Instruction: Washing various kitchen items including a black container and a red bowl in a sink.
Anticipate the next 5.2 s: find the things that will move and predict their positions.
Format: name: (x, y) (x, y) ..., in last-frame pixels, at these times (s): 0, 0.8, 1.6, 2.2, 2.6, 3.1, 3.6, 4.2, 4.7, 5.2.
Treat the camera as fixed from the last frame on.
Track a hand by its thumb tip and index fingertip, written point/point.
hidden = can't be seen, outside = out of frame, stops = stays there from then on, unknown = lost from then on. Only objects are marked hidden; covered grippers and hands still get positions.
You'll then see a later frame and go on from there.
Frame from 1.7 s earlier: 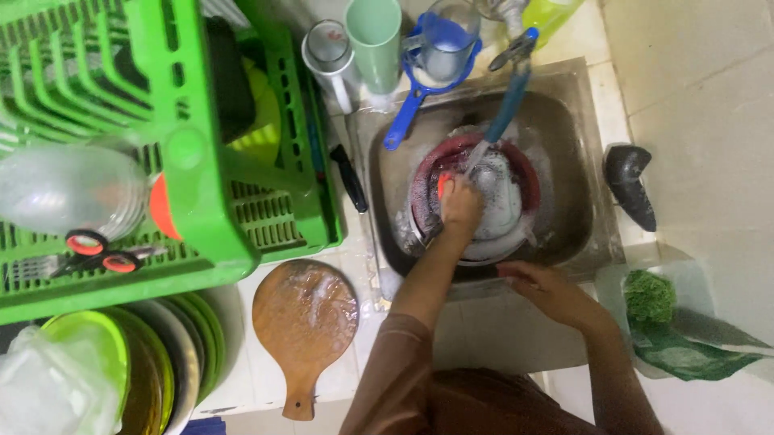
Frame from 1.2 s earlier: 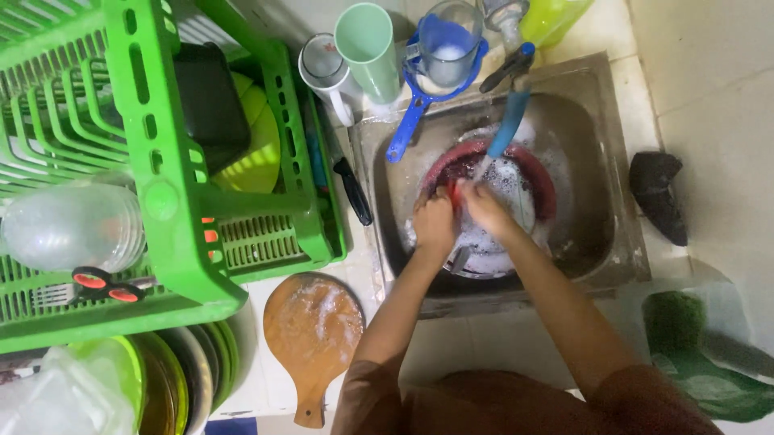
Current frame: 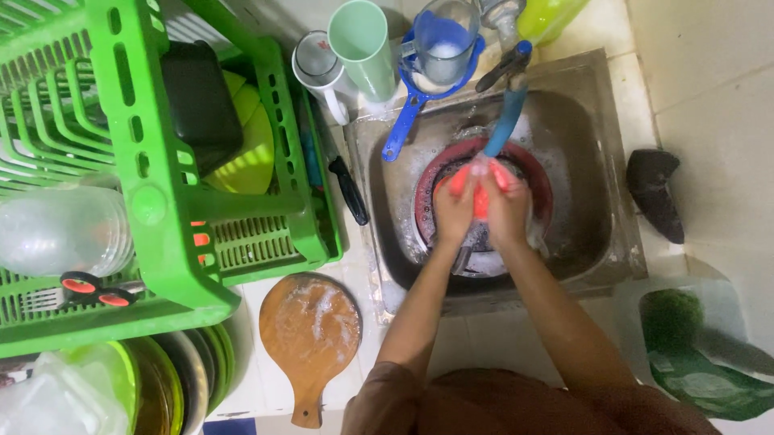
round red-orange plastic lid: (480, 188) (470, 185) (461, 183) (474, 162) (474, 164) (483, 173) (474, 167) (479, 182) (467, 176) (467, 183)
left hand: (467, 178)/(470, 177) (454, 178)/(466, 188) (448, 179)/(464, 191) (465, 170)/(462, 153) (447, 156)/(464, 168) (456, 161)/(468, 163) (450, 169)/(459, 159) (470, 168)/(464, 173) (453, 167)/(458, 182) (447, 169)/(458, 163)
right hand: (483, 168)/(486, 156) (484, 178)/(479, 163) (477, 167)/(469, 164) (471, 161)/(478, 134) (486, 158)/(482, 146) (484, 161)/(480, 156) (489, 150)/(485, 147) (485, 162)/(491, 152) (480, 166)/(471, 158) (476, 175)/(466, 152)

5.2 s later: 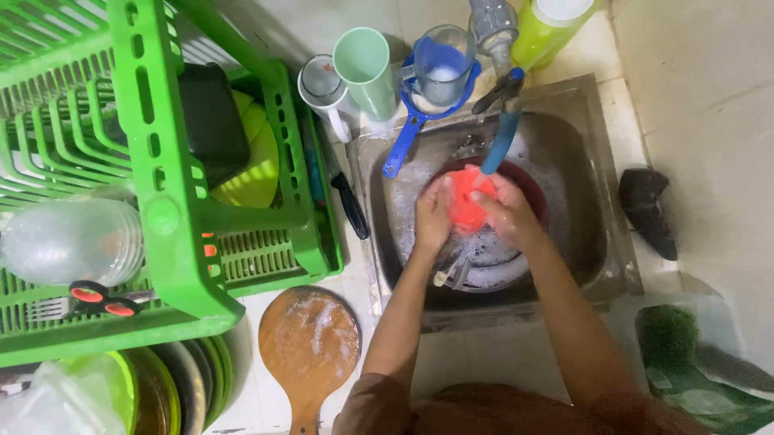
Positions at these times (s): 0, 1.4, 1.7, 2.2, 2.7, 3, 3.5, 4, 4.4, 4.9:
round red-orange plastic lid: (468, 197) (475, 184) (467, 199) (482, 199) (475, 186) (459, 199) (458, 210) (77, 257) (142, 265) (142, 265)
round red-orange plastic lid: hidden hidden hidden hidden hidden hidden hidden (414, 245) (445, 223) (472, 204)
left hand: (449, 184)/(459, 178) (442, 175)/(458, 196) (449, 180)/(460, 194) (474, 203)/(475, 182) (456, 183)/(461, 187) (463, 197)/(459, 198) (447, 236)/(448, 204) (383, 304)/(386, 285) (384, 305)/(388, 292) (467, 222)/(445, 207)
right hand: (477, 190)/(467, 167) (480, 184)/(478, 172) (485, 180)/(480, 175) (501, 171)/(481, 174) (481, 178)/(480, 163) (469, 175)/(465, 173) (484, 180)/(471, 188) (102, 248)/(52, 211) (172, 245)/(126, 219) (467, 221)/(487, 179)

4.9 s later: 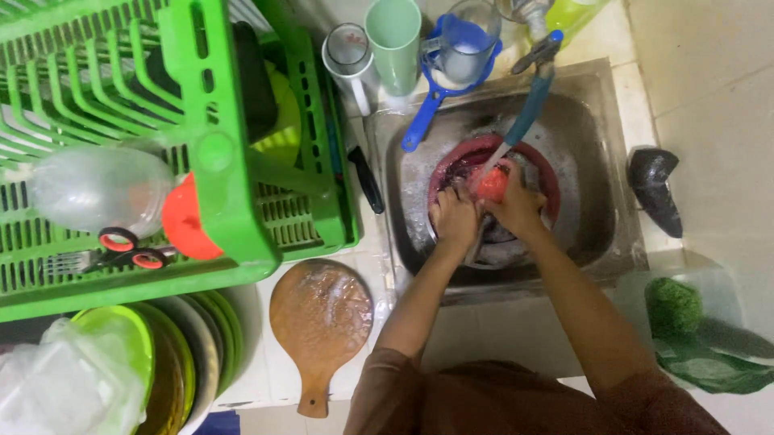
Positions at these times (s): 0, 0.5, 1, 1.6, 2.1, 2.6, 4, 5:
round red-orange plastic lid: (490, 184) (490, 171) (484, 178) (483, 176) (483, 172) (490, 168) (489, 172) (487, 174)
left hand: (483, 203)/(461, 188) (469, 159)/(475, 159) (470, 165)/(472, 162) (477, 187)/(473, 160) (488, 168)/(471, 151) (478, 156)/(482, 155) (460, 162)/(476, 154) (474, 168)/(480, 181)
right hand: (482, 202)/(504, 160) (491, 172)/(494, 160) (486, 168)/(486, 147) (494, 158)/(487, 155) (489, 156)/(484, 145) (512, 149)/(498, 151) (496, 178)/(495, 159) (492, 161)/(489, 163)

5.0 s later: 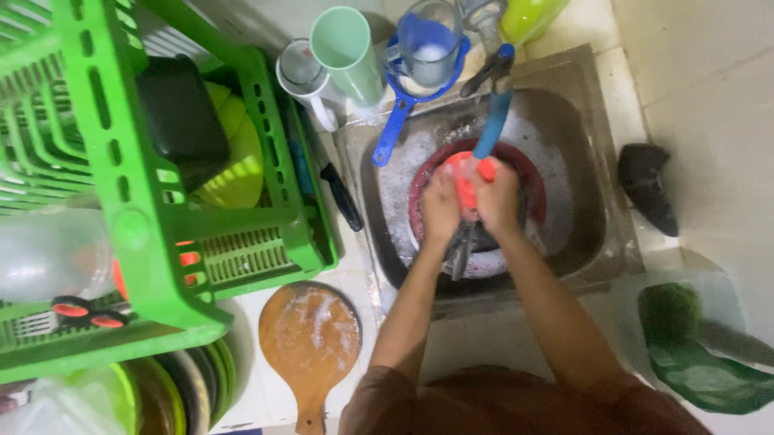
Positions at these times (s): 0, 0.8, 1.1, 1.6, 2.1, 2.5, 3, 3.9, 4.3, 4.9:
round red-orange plastic lid: (468, 178) (439, 200) (426, 193) (100, 287) (100, 272) stops
small steel ladle: hidden hidden hidden hidden hidden (470, 235) (460, 212) (451, 194) (455, 183) (454, 187)
left hand: (454, 172)/(462, 184) (423, 215)/(429, 209) (397, 240)/(382, 207) (383, 295)/(396, 286) (454, 247)/(450, 232) (470, 207)/(467, 203) (463, 192)/(474, 209) (441, 172)/(450, 214) (462, 176)/(466, 190) (462, 185)/(473, 187)
right hand: (470, 166)/(468, 167) (472, 180)/(476, 163) (438, 216)/(446, 195) (105, 323)/(32, 286) (498, 246)/(509, 240) (492, 235)/(488, 215) (474, 143)/(477, 153) (469, 139)/(465, 141) (463, 144)/(471, 134) (448, 128)/(446, 133)

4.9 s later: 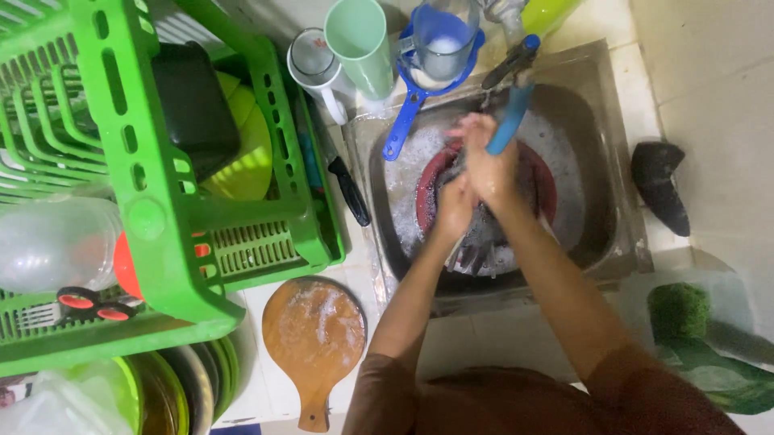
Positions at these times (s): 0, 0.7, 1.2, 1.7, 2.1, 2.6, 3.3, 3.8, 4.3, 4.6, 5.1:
small steel ladle: (467, 184) (475, 174) (486, 170) (488, 166) (485, 172) (474, 185) (471, 177) (480, 194) (470, 172) (481, 169) (464, 197)
left hand: (474, 182)/(485, 184) (475, 159)/(482, 186) (468, 186)/(476, 193) (473, 171)/(479, 182) (469, 176)/(483, 186) (473, 188)/(469, 190) (474, 168)/(486, 180) (480, 172)/(490, 178) (471, 174)/(479, 192) (484, 181)/(499, 184) (465, 200)/(485, 211)
right hand: (464, 125)/(462, 130) (496, 133)/(491, 128) (528, 114)/(522, 104) (534, 113)/(522, 107) (523, 114)/(514, 101) (463, 142)/(470, 148) (477, 153)/(476, 141) (492, 150)/(493, 138) (481, 139)/(481, 135) (496, 130)/(493, 136) (449, 126)/(450, 143)

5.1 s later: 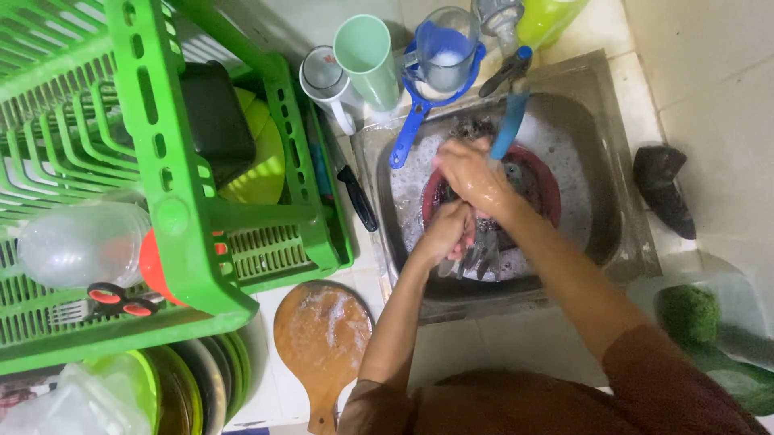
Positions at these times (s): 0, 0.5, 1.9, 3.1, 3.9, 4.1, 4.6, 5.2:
small steel ladle: (464, 203) (469, 188) (455, 214) (455, 202) (67, 307) (100, 304) stops
left hand: (466, 206)/(487, 216) (470, 196)/(487, 212) (458, 206)/(475, 222) (451, 231)/(461, 233) (369, 316)/(382, 297) (351, 295)/(353, 266) (507, 214)/(492, 192) (479, 189)/(479, 195)
right hand: (447, 134)/(449, 151) (470, 150)/(469, 154) (471, 145)/(466, 155) (455, 215)/(442, 214) (80, 324)/(42, 300) (170, 356)/(120, 341) (513, 294)/(506, 275) (492, 185)/(496, 173)

